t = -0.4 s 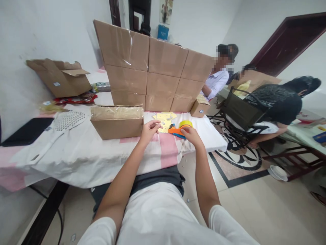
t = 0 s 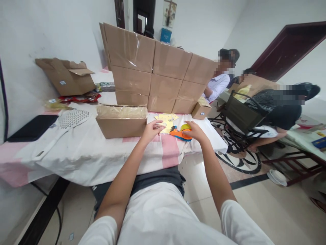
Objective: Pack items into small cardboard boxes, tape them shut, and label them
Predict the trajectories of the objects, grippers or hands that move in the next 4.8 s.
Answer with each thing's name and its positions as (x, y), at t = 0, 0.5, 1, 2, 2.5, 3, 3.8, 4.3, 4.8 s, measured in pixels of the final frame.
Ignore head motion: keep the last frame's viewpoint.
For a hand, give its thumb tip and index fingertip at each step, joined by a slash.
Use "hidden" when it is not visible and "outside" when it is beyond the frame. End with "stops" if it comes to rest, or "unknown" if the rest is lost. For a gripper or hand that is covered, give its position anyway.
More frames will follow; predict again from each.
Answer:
orange and blue tape dispenser with yellow roll: (182, 132) (190, 124) stops
small cardboard box with taped flaps: (122, 121) (122, 121) (122, 121) (121, 121) (129, 121) stops
strip of clear tape: (164, 125) (160, 122) (152, 117) (111, 118) (103, 104) (104, 108) (102, 113) (104, 113) (104, 116)
left hand: (165, 128)/(163, 123) (163, 127)/(161, 122) (155, 124)/(154, 118) (107, 121)/(109, 116) (105, 107)/(104, 100) (99, 108)/(107, 107) (101, 118)/(105, 116) (106, 127)/(107, 118) (108, 132)/(107, 118)
right hand: (183, 132)/(185, 122) (189, 121)/(193, 117) (149, 116)/(153, 118) (114, 120)/(124, 126) (71, 101)/(98, 107) (106, 106)/(112, 107) (100, 107)/(112, 109) (104, 104)/(110, 107) (100, 109)/(109, 109)

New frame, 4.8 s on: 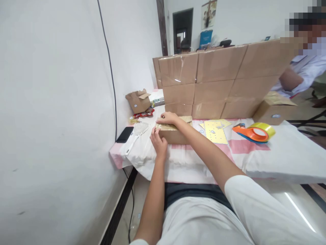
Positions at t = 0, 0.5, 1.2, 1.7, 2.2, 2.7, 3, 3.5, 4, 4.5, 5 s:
small white label sticker: hidden hidden hidden hidden hidden hidden hidden (212, 131) (204, 131) (195, 133) (195, 132)
right hand: (156, 122)/(161, 121) (157, 120)/(161, 121) (157, 120)/(161, 121) (158, 119)/(161, 121) (160, 117)/(161, 120) (161, 112)/(162, 115) (211, 117)/(208, 117) (214, 129)/(212, 130) (204, 130)/(204, 130) (197, 134)/(195, 133) (196, 133)/(193, 132)

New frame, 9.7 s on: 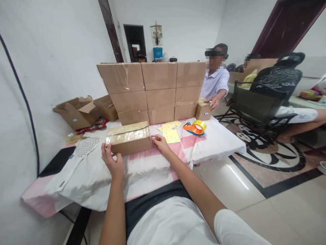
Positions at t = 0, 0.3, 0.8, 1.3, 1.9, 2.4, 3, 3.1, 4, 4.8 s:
small cardboard box with taped flaps: (129, 138) (129, 139) (129, 139) (129, 139) (129, 138) (129, 139) (128, 139) (128, 139) (128, 139) (238, 132)
left hand: (118, 153)/(110, 143) (118, 154)/(110, 143) (118, 154)/(110, 143) (118, 154)/(110, 143) (118, 154)/(110, 143) (118, 154)/(110, 143) (118, 154)/(110, 143) (118, 154)/(110, 143) (117, 155)/(110, 144) (122, 153)/(123, 148)
right hand: (151, 139)/(150, 137) (152, 141)/(151, 137) (152, 140)/(151, 137) (152, 140)/(151, 137) (152, 140)/(151, 137) (152, 140)/(151, 137) (148, 147)/(148, 131) (147, 146)/(148, 131) (144, 146)/(149, 126) (233, 134)/(265, 131)

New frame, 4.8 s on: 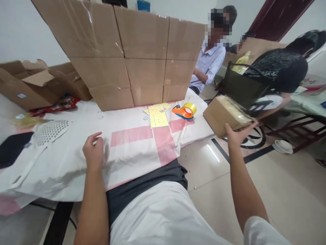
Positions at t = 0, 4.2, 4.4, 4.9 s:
small cardboard box with red snack packets: (28, 85) (120, 117) (119, 114) (116, 116)
left hand: (101, 138)/(101, 132) (119, 123)/(116, 112) (116, 118)/(113, 110) (111, 122)/(108, 114)
right hand: (222, 118)/(252, 116) (172, 115)/(169, 117) (148, 111)/(148, 100) (131, 109)/(128, 107)

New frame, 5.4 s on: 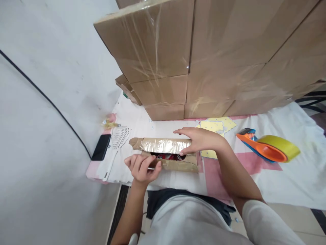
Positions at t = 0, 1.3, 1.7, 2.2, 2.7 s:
small cardboard box with red snack packets: (166, 154) (170, 164) (169, 156) (168, 152) (168, 156)
left hand: (158, 159)/(156, 158) (155, 184)/(143, 153) (148, 161)/(137, 151) (151, 153)/(143, 142) (149, 161)/(144, 151)
right hand: (180, 153)/(173, 133) (182, 151)/(173, 147) (182, 151)/(169, 134) (240, 149)/(239, 147) (262, 151)/(265, 148)

